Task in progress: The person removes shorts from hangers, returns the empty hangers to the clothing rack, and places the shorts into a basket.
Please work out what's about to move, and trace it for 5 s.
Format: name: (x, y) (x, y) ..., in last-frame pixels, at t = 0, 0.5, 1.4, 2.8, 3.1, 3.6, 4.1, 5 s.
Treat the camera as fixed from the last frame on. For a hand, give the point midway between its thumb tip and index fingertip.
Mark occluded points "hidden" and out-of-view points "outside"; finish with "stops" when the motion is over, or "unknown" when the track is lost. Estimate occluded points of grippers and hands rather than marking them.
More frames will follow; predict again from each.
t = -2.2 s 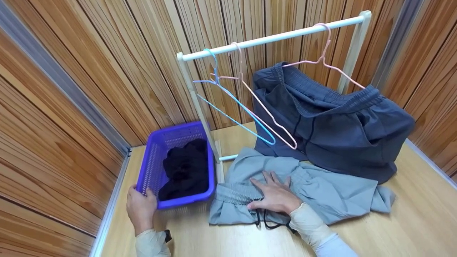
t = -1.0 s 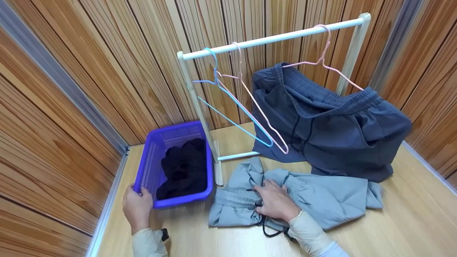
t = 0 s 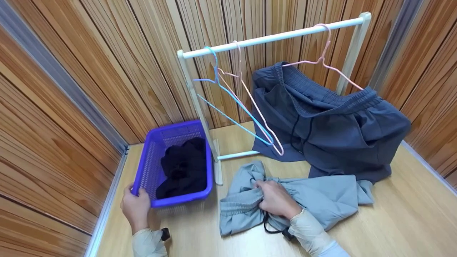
light gray shorts: (300, 196) (298, 197) (249, 193) (166, 136) (147, 115) (150, 120) (165, 146) (175, 163)
right hand: (263, 196) (263, 194) (248, 180) (182, 112) (164, 93) (167, 100) (179, 124) (189, 151)

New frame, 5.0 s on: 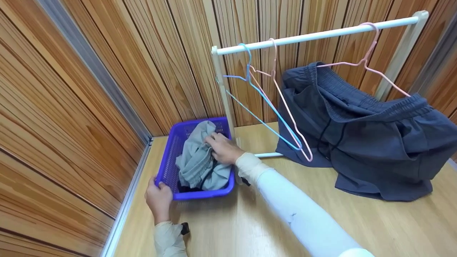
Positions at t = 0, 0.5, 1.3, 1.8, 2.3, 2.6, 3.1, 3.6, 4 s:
left hand: (160, 179) (160, 178) (161, 179) (161, 178) (161, 177) (160, 178) (161, 174) (201, 134) (230, 115)
right hand: (213, 148) (211, 151) (211, 166) (211, 163) (213, 159) (217, 156) (280, 147) (383, 104) (411, 94)

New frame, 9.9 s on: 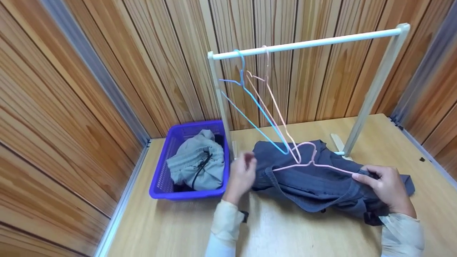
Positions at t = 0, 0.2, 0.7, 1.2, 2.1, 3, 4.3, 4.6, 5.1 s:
dark gray shorts: (325, 182) (324, 183) (319, 185) (317, 186) (317, 188) (316, 188) (312, 188) stops
pink hanger: (312, 164) (310, 167) (305, 169) (305, 168) (305, 172) (304, 172) (298, 171) stops
left hand: (257, 157) (267, 168) (268, 178) (270, 179) (275, 184) (275, 181) (273, 186) (273, 186) (277, 185)
right hand: (359, 175) (356, 176) (350, 176) (350, 175) (349, 173) (348, 173) (361, 165) (362, 164) (366, 163)

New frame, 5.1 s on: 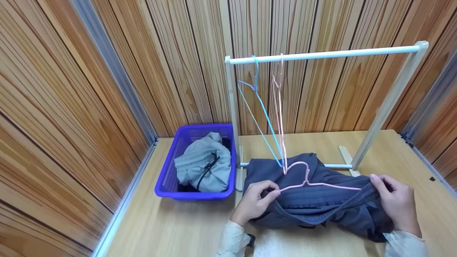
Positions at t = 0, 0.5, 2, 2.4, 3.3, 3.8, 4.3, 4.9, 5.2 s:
pink hanger: (306, 183) (305, 182) (303, 184) (301, 184) (301, 184) (298, 181) (298, 183) (295, 184) (295, 185)
right hand: (375, 178) (380, 175) (383, 177) (388, 177) (400, 179) (404, 180) (402, 177) stops

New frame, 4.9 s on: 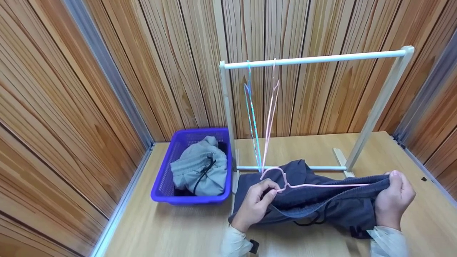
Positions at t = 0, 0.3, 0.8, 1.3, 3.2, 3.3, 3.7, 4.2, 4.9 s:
dark gray shorts: (313, 198) (313, 198) (312, 197) (310, 197) (310, 200) (310, 200) (306, 202) (306, 203) (310, 211)
pink hanger: (291, 186) (290, 187) (289, 186) (287, 182) (283, 179) (283, 179) (280, 176) (280, 175) (284, 179)
left hand: (282, 191) (281, 192) (279, 192) (277, 189) (270, 184) (270, 184) (269, 182) (270, 183) (274, 184)

